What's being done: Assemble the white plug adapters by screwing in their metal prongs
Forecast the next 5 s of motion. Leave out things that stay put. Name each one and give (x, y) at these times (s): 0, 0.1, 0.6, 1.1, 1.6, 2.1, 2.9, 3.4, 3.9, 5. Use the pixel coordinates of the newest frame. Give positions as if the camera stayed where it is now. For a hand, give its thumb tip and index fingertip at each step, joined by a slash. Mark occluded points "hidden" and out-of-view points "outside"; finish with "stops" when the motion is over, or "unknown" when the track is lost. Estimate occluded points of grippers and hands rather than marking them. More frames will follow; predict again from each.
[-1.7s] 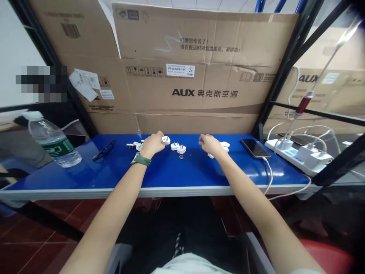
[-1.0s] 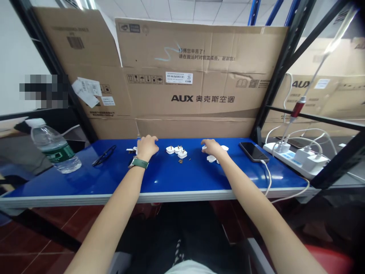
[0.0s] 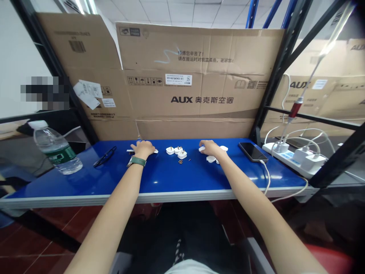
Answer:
white plug base with metal prongs: (155, 151) (155, 151) (154, 151) (171, 139) (183, 149) (183, 149) (182, 154) (182, 154) (182, 151) (182, 147)
white plug cover: (202, 148) (202, 149) (201, 147) (194, 138) (195, 137) (192, 140) (186, 153) (185, 154) (183, 148) (183, 143)
left hand: (154, 148)/(153, 149) (155, 149)/(152, 149) (153, 149)/(151, 148) (169, 140)/(172, 137) (182, 151)/(183, 144) (182, 152)/(183, 144) (183, 155)/(184, 146) (182, 154)/(185, 148) (180, 149)/(183, 145) (181, 145)/(180, 146)
right hand: (203, 152)/(200, 146) (202, 151)/(200, 146) (201, 150)/(199, 145) (195, 139)/(191, 136) (197, 132)/(191, 140) (195, 138)/(190, 139) (190, 157)/(184, 152) (188, 158)/(181, 153) (185, 153)/(183, 147) (185, 146)/(184, 145)

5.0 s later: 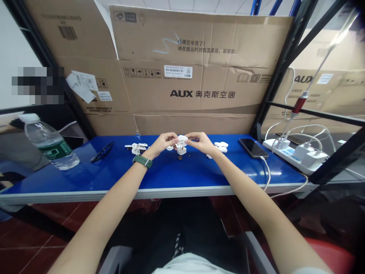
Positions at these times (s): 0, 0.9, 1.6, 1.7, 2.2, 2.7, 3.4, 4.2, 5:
white plug base with metal prongs: (182, 143) (185, 158) (185, 163) (185, 163) (183, 163) (184, 162) stops
white plug cover: (182, 139) (185, 162) (186, 167) (186, 167) (184, 166) (184, 165) (186, 165) hidden (187, 164)
small dark screw: hidden hidden hidden (190, 152) (189, 148) (181, 157) (183, 159) hidden hidden
left hand: (180, 141)/(179, 142) (182, 165)/(186, 158) (182, 171)/(187, 163) (182, 170)/(186, 163) (180, 169)/(184, 162) (182, 170)/(181, 161) (185, 169)/(181, 161) stops
right hand: (185, 142)/(183, 141) (187, 157)/(189, 160) (192, 155)/(190, 156) (191, 153)/(190, 154) (191, 149)/(189, 150) (183, 160)/(182, 158) (185, 162)/(184, 161) (186, 164)/(185, 161) (187, 154)/(184, 155)

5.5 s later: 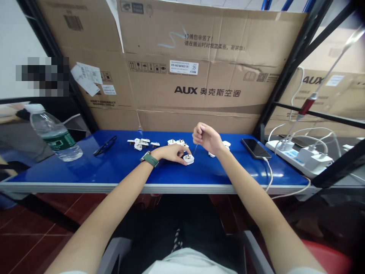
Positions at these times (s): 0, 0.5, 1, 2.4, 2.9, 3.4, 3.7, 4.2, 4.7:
right hand: (200, 126)/(202, 134) (198, 124)/(200, 138) (196, 125)/(198, 139) (190, 135)/(189, 134) (189, 138)/(188, 137) (189, 136)/(189, 137) (189, 136)/(189, 136) (191, 134)/(186, 137) (190, 138)/(186, 137)

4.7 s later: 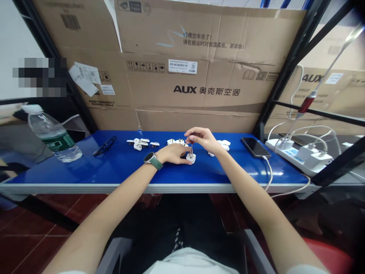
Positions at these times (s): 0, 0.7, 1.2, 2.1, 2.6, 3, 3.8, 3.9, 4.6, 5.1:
white plug base with metal prongs: (191, 157) (191, 157) (191, 157) (191, 157) (190, 151) (170, 133) (165, 142) stops
white plug cover: (192, 161) (192, 161) (192, 160) (191, 161) (191, 154) (171, 136) (165, 145) stops
small screwdriver: (192, 145) (193, 145) (191, 145) (191, 145) (194, 138) hidden hidden hidden hidden hidden
left hand: (192, 163)/(191, 156) (192, 164)/(190, 157) (192, 164)/(191, 156) (192, 163)/(191, 156) (192, 158)/(190, 149) (173, 137)/(167, 134) (164, 146)/(161, 143) (165, 147)/(164, 142) (156, 145)/(155, 141) (156, 139)/(155, 136)
right hand: (189, 137)/(185, 136) (187, 140)/(188, 137) (188, 139)/(182, 136) (189, 138)/(183, 133) (197, 126)/(195, 122) (206, 124)/(205, 124) (206, 145)/(206, 144) (205, 145)/(205, 144) (212, 145)/(209, 142) (214, 146)/(211, 144)

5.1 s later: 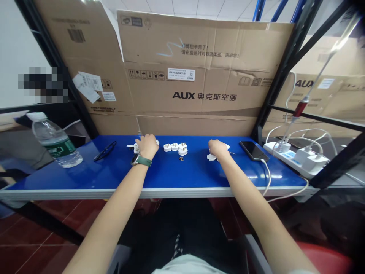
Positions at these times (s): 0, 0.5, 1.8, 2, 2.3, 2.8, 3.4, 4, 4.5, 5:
white plug base with metal prongs: (157, 142) (180, 142) (180, 145) (180, 144) (182, 143) (184, 143) (179, 165) (179, 166) (183, 165) (184, 165)
white plug cover: hidden (200, 150) (185, 143) (184, 142) (183, 141) (185, 141) (181, 169) (181, 170) (184, 169) (185, 169)
left hand: (156, 144)/(155, 140) (181, 146)/(181, 140) (187, 152)/(186, 144) (186, 149)/(185, 144) (187, 146)/(184, 144) (185, 144)/(183, 142) (181, 167)/(179, 165) (178, 170)/(182, 163) (181, 173)/(182, 166) (181, 174)/(185, 163)
right hand: (214, 150)/(210, 148) (200, 151)/(199, 148) (186, 149)/(187, 143) (186, 147)/(187, 143) (186, 146)/(185, 144) (189, 144)/(186, 143) (188, 158)/(185, 158) (187, 158)/(183, 158) (189, 153)/(186, 154) (186, 159)/(184, 159)

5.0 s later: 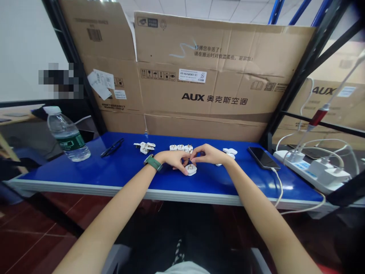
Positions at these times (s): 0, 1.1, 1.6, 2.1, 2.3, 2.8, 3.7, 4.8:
right hand: (193, 162)/(191, 162) (192, 169)/(189, 169) (193, 169)/(190, 168) (195, 168)/(189, 165) (194, 169)/(188, 165) (193, 168)/(190, 166) (195, 167)/(188, 171) (194, 170)/(189, 171)

